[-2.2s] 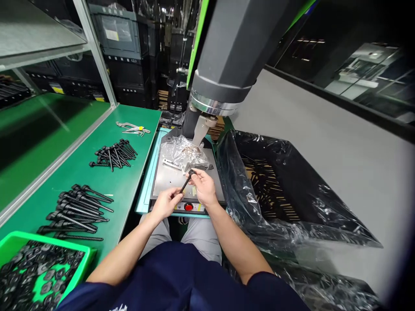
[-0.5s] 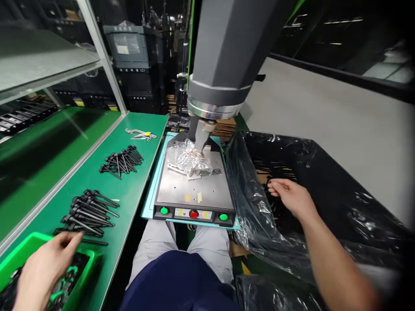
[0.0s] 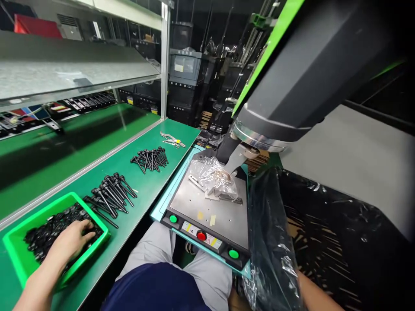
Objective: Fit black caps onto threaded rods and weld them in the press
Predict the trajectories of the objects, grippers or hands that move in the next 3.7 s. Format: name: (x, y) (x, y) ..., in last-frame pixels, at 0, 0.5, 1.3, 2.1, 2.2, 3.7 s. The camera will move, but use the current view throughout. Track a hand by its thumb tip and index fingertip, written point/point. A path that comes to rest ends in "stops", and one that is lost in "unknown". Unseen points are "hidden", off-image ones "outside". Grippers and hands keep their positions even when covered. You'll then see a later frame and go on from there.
black threaded rod: hidden hidden (204, 220) (203, 218) (203, 218) (216, 182)
small black cap: hidden hidden (198, 212) (198, 212) (199, 212) (221, 176)
clear plastic film: (214, 176) (214, 176) (214, 176) (214, 176) (214, 176) (214, 165)
left hand: (95, 229)/(92, 232) (89, 216)/(87, 218) (198, 218)/(198, 210) (199, 214)/(197, 209) (198, 214)/(197, 210) (213, 171)/(209, 169)

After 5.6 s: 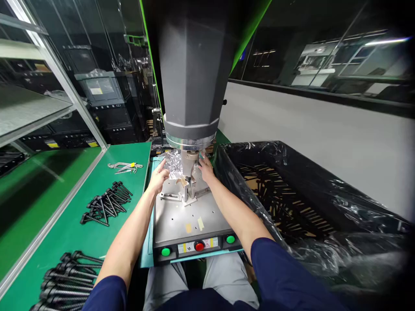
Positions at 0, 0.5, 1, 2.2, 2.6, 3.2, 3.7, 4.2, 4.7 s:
clear plastic film: (176, 167) (173, 171) (173, 174) (179, 171) (186, 176) (184, 175) stops
left hand: (168, 173)/(165, 160) (166, 176)/(161, 170) (161, 178)/(157, 178) (190, 190)/(186, 177) (191, 189)/(188, 178) (192, 188)/(189, 177) (189, 190)/(182, 175) (159, 248)/(146, 238) (163, 249)/(154, 240)
right hand: (199, 159)/(199, 153) (214, 169)/(199, 172) (192, 173)/(194, 170) unknown

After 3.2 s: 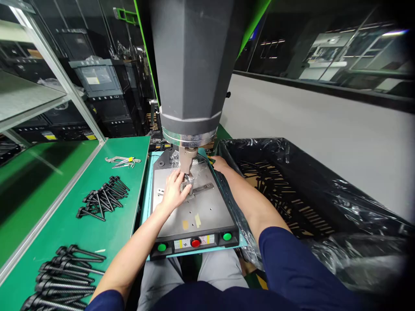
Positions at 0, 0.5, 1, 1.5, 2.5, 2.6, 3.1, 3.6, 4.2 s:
black threaded rod: (184, 185) (184, 185) (184, 185) (184, 185) (184, 185) (184, 185) (184, 185) (187, 179) (191, 196)
small black cap: (185, 177) (185, 177) (185, 177) (185, 177) hidden hidden hidden (186, 177) (195, 199)
left hand: (190, 185)/(187, 174) (187, 187)/(180, 172) (154, 244)/(142, 233) (159, 244)/(151, 235) (157, 242)/(148, 231) (162, 237)/(155, 223) (188, 201)/(175, 182) (186, 192)/(176, 174) (184, 202)/(175, 184)
right hand: (211, 160)/(211, 158) (207, 167)/(204, 161) (229, 223)/(232, 210) (228, 235)/(235, 219) (234, 231)/(236, 221) (237, 229)/(238, 220) (197, 215)/(195, 210) (188, 180)/(188, 174) (196, 205)/(194, 195)

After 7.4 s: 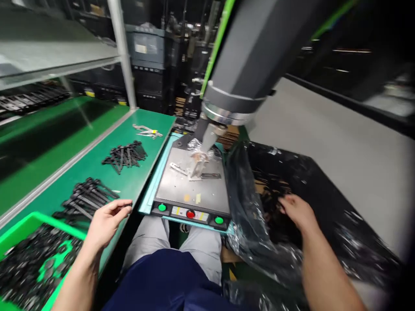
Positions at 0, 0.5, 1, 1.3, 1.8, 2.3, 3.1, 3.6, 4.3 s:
black threaded rod: hidden (234, 203) (214, 204) (205, 203) (202, 205) (204, 215) (203, 165) (201, 163) hidden
small black cap: hidden (203, 195) (196, 191) (192, 187) (198, 194) (202, 198) (205, 159) (203, 156) hidden
left hand: (132, 209)/(130, 203) (203, 195)/(201, 193) (196, 189)/(197, 188) (193, 189)/(191, 184) (197, 198)/(197, 195) (201, 201)/(203, 198) (204, 169)/(199, 157) (203, 163)/(199, 151) (209, 173)/(208, 161)

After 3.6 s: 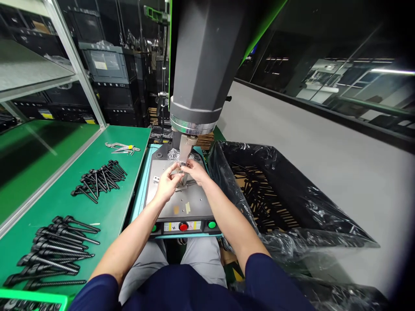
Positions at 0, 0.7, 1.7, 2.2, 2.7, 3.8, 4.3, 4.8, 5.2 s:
clear plastic film: (178, 160) (184, 163) (176, 167) (174, 168) (178, 164) stops
left hand: (183, 174)/(178, 162) (192, 181)/(188, 170) (183, 183)/(177, 172) (180, 183)/(177, 172) (179, 183)/(177, 173) (150, 225)/(143, 214) (150, 225)/(143, 214) (151, 225)/(143, 215) (169, 217)/(166, 202)
right hand: (180, 166)/(180, 162) (198, 161)/(194, 161) (193, 170)/(195, 169) (192, 153)/(191, 152) (193, 158)/(190, 159) (213, 222)/(218, 208) (213, 224)/(219, 210) (213, 223)/(219, 210) (219, 214)/(220, 210)

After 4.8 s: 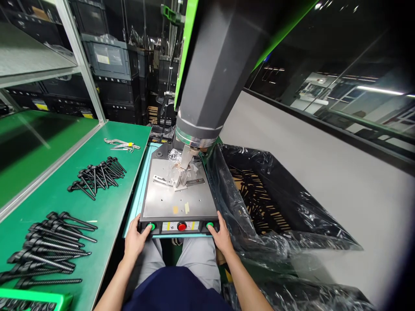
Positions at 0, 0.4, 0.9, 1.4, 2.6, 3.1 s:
black threaded rod: (180, 177) (180, 177) (180, 177) (184, 173) (139, 198) (86, 216)
small black cap: hidden hidden hidden (186, 165) (135, 187) (79, 206)
clear plastic film: (180, 162) (180, 162) (180, 162) (178, 161) (179, 171) (179, 171)
left hand: (149, 224)/(141, 214) (169, 216)/(167, 202) (182, 186)/(180, 169) (181, 179)/(181, 166) (154, 206)/(152, 202) (105, 216)/(105, 215)
right hand: (211, 224)/(217, 211) (218, 215)/(218, 211) (186, 191)/(185, 185) (185, 166)/(182, 163) (171, 199)/(170, 192) (165, 212)/(165, 206)

